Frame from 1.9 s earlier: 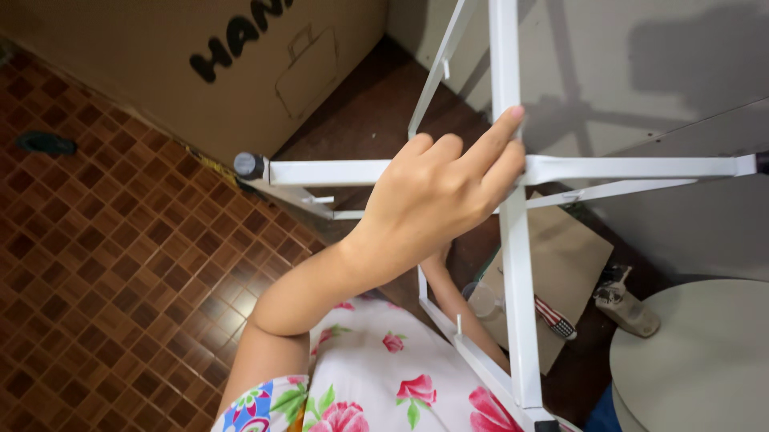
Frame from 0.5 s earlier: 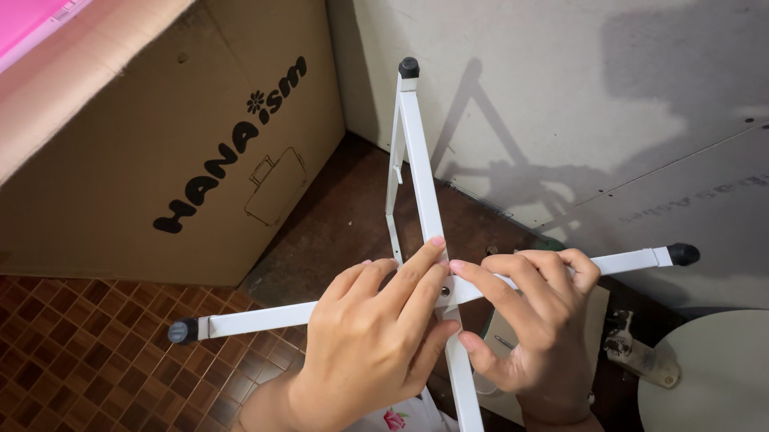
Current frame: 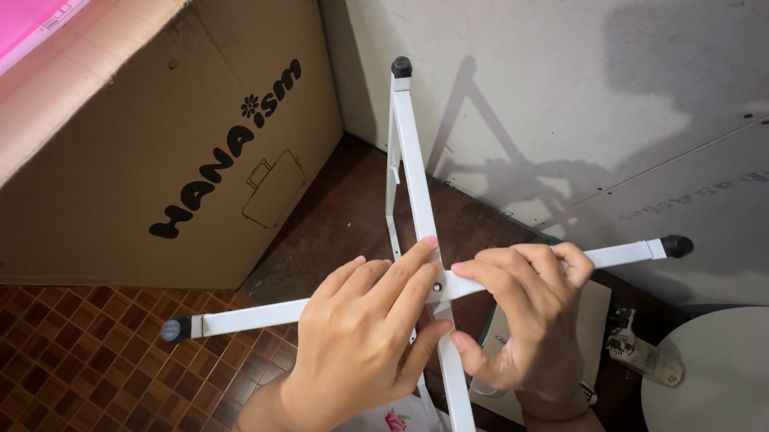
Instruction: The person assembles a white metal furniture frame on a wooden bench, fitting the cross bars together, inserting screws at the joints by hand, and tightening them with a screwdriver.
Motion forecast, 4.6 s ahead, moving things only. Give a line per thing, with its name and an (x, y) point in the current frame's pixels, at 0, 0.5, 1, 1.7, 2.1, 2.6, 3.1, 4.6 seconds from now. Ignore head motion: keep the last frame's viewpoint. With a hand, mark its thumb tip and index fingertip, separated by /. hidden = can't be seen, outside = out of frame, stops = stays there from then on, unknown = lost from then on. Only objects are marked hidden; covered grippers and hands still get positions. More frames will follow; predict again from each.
white metal cross frame: (435, 278) (437, 281) (435, 278) (443, 304) (450, 313) (448, 318) (446, 298) (442, 321)
left hand: (442, 322)/(429, 259) (444, 325)/(429, 265) (443, 321)/(428, 261) (449, 323)/(439, 276) (451, 306)/(435, 279) (450, 307)/(437, 277) (450, 292)/(433, 264) (471, 367)/(437, 240)
right hand: (448, 329)/(466, 267) (449, 330)/(467, 269) (447, 326)/(463, 265) (478, 366)/(500, 290) (532, 354)/(534, 345) (516, 338)/(516, 336) (516, 337)/(516, 336) (452, 257)/(447, 249)

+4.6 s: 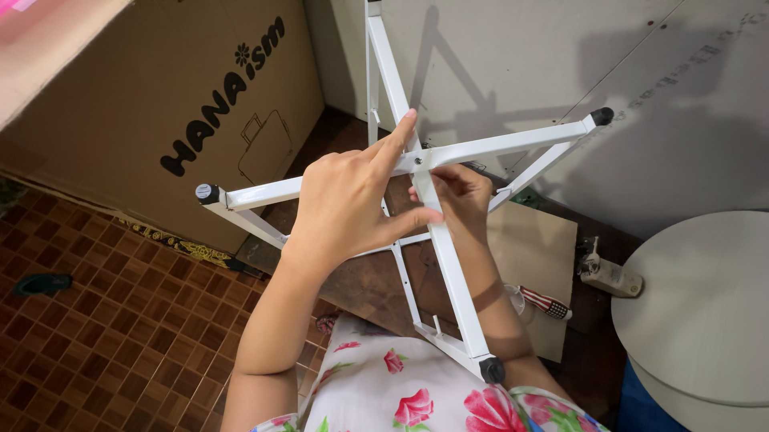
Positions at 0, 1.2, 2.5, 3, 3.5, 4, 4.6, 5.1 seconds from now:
left hand: (445, 223)/(404, 110) (439, 232)/(411, 121) (377, 193)/(390, 155) (397, 163)/(394, 150) (396, 170)/(396, 162) (391, 173)/(392, 170) (399, 166)/(398, 164) (401, 174)/(399, 167)
right hand: (430, 175)/(426, 172) (419, 165)/(417, 159) (422, 160)/(418, 152) (530, 164)/(456, 130) (537, 186)/(477, 164) (515, 302)/(517, 296) (497, 288)/(500, 293) (520, 244)/(523, 242)

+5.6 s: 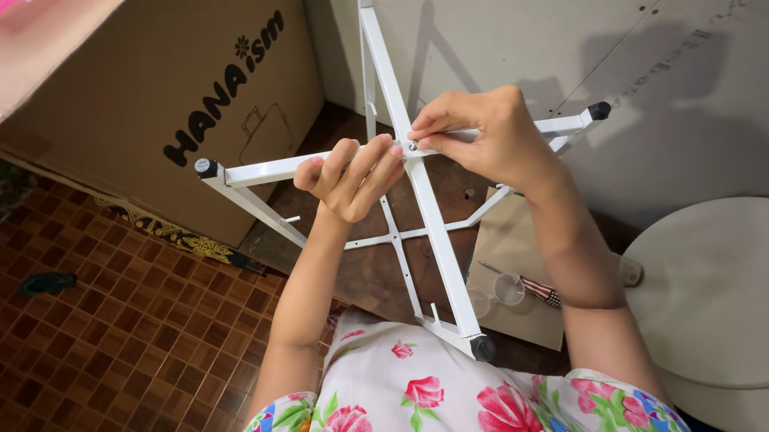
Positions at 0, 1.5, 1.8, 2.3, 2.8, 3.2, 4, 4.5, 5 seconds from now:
right hand: (419, 134)/(420, 120) (427, 132)/(419, 133) (441, 141)/(420, 136) (443, 138)/(430, 136) (447, 137)/(422, 126) (442, 136)/(432, 133) (444, 134)/(419, 131) (444, 131)/(420, 130) (450, 126)/(428, 130)

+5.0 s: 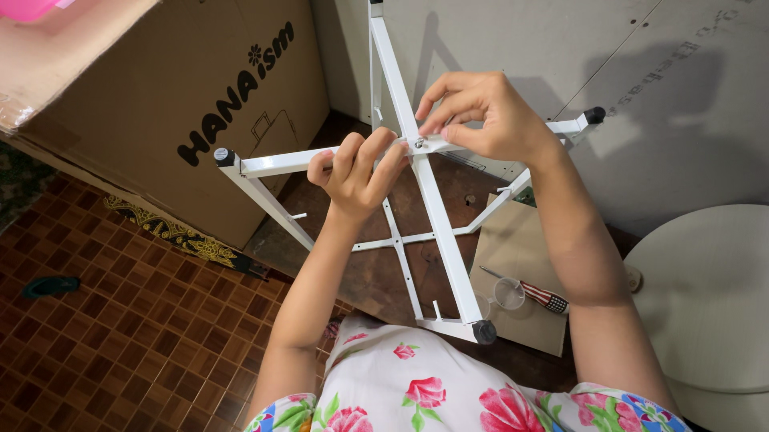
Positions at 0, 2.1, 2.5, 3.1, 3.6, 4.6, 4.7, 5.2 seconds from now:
white metal cross frame: (417, 173) (409, 150) (433, 153) (473, 197) (436, 188) (382, 154) stops
right hand: (451, 130)/(430, 133) (435, 291)/(433, 277) (468, 230)/(472, 220) (643, 200)/(648, 195) (534, 134)/(539, 77) (414, 136)/(379, 97) (408, 142)/(382, 105) (380, 126)/(387, 108)

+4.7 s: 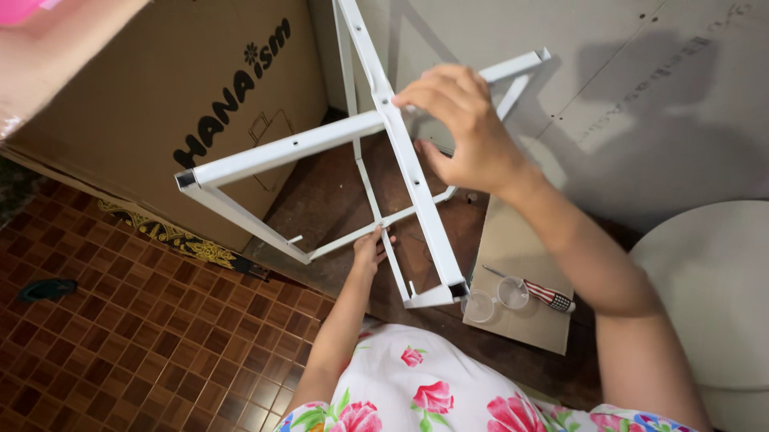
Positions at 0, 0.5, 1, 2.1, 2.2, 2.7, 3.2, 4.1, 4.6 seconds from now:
white metal cross frame: (393, 150) (389, 154) (388, 164) (402, 186) (402, 186) (399, 187) (394, 184) (387, 158) (387, 150)
left hand: (380, 221)/(386, 223) (382, 227)/(388, 229) (384, 236)/(390, 239) (387, 246)/(395, 250) (387, 245)/(394, 249) (388, 242)/(395, 247) (386, 239)/(394, 243) (385, 231)/(391, 234) (382, 225)/(388, 226)
right hand: (422, 141)/(396, 104) (393, 126)/(401, 107) (390, 121)/(394, 111) (391, 124)/(400, 110) (389, 124)/(398, 112) (393, 122)/(393, 116) (389, 116)/(389, 108) (381, 113)/(383, 102) (428, 147)/(432, 121)

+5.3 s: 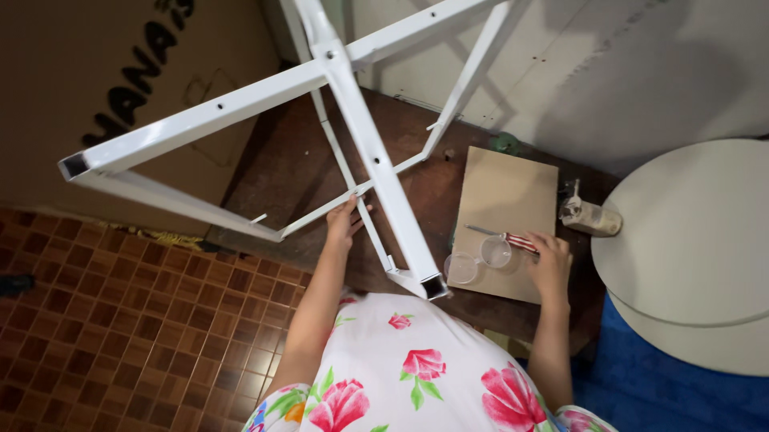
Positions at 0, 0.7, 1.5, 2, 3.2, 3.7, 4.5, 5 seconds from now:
white metal cross frame: (346, 114) (402, 114) (402, 116) (400, 113) stops
screwdriver with flag-pattern handle: (513, 240) (438, 179) (370, 176) (345, 173) (338, 174) (332, 178) (326, 178) (342, 173)
right hand: (525, 259)/(525, 232) (459, 182)/(475, 166) (386, 175)/(392, 150) (363, 170)/(355, 145) (348, 160)/(348, 143) (340, 157)/(335, 150) (350, 170)/(333, 151) (351, 168)/(361, 149)

